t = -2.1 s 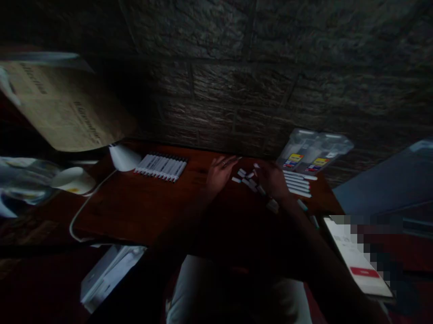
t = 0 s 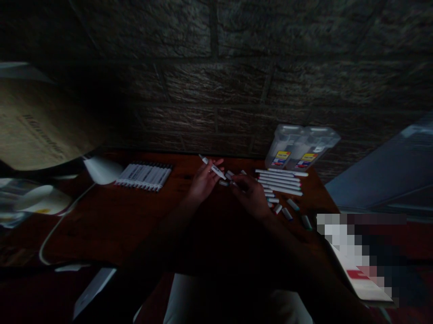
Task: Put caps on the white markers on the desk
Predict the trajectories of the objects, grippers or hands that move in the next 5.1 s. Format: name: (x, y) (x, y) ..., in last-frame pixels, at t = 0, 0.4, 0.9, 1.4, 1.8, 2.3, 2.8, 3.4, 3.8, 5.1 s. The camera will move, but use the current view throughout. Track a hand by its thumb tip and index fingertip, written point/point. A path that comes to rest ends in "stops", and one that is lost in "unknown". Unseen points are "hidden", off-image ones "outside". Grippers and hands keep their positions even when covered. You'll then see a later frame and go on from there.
white marker: (213, 167) (213, 168) (214, 167) (217, 169) (221, 172) (227, 168) (227, 169) (226, 173) (226, 174) (240, 175)
left hand: (211, 161)/(215, 163) (214, 160)/(214, 162) (216, 161)/(216, 162) (221, 166)/(220, 165) (225, 171)/(223, 176) (215, 168)/(213, 165) (223, 174)/(225, 175) (222, 166)/(223, 177) (221, 166)/(223, 178) (213, 177)/(208, 181)
right hand: (232, 186)/(231, 179) (231, 184)/(230, 179) (231, 183)/(230, 178) (231, 183)/(230, 178) (230, 185)/(229, 178) (234, 181)/(232, 177) (235, 181)/(233, 177) (233, 183)/(231, 177) (233, 185)/(229, 178) (242, 184)/(243, 177)

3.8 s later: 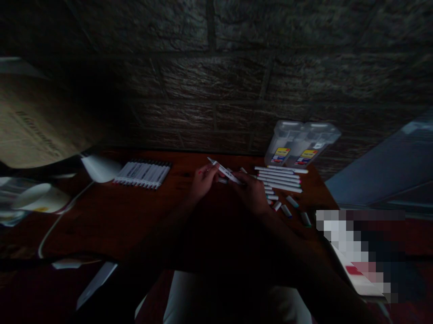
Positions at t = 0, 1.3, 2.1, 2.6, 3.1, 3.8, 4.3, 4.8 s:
white marker: (225, 171) (239, 172) (226, 174) (233, 174) (234, 179) (226, 180) stops
left hand: (220, 164)/(222, 175) (212, 174)/(208, 178) (223, 176)/(220, 173) (218, 177)/(216, 182) (229, 184)/(236, 174) (222, 182)/(228, 175) (226, 184)/(230, 174) (229, 186)/(231, 178)
right hand: (232, 182)/(228, 176) (242, 181)/(243, 174) (232, 183)/(229, 175) (239, 182)/(236, 176) (234, 184)/(230, 178) (233, 183)/(231, 176) (230, 182)/(231, 177) (230, 185)/(232, 179)

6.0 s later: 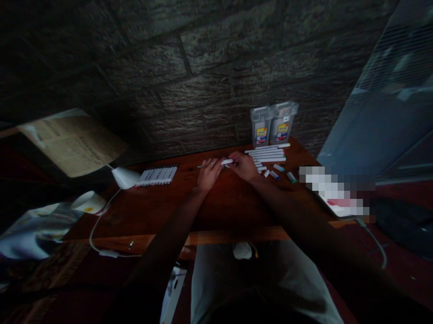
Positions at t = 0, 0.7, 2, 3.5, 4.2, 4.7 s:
white marker: (219, 163) (218, 163) (219, 165) (214, 165) (215, 169) (214, 171)
left hand: (223, 166)/(224, 159) (222, 166)/(223, 161) (223, 166)/(222, 161) (222, 165)/(219, 162) (226, 170)/(216, 170) (224, 171)/(217, 172)
right hand: (229, 163)/(227, 160) (227, 164)/(224, 160) (227, 165)/(223, 160) (224, 162)/(222, 160) (223, 162)/(223, 168) (222, 162)/(222, 168)

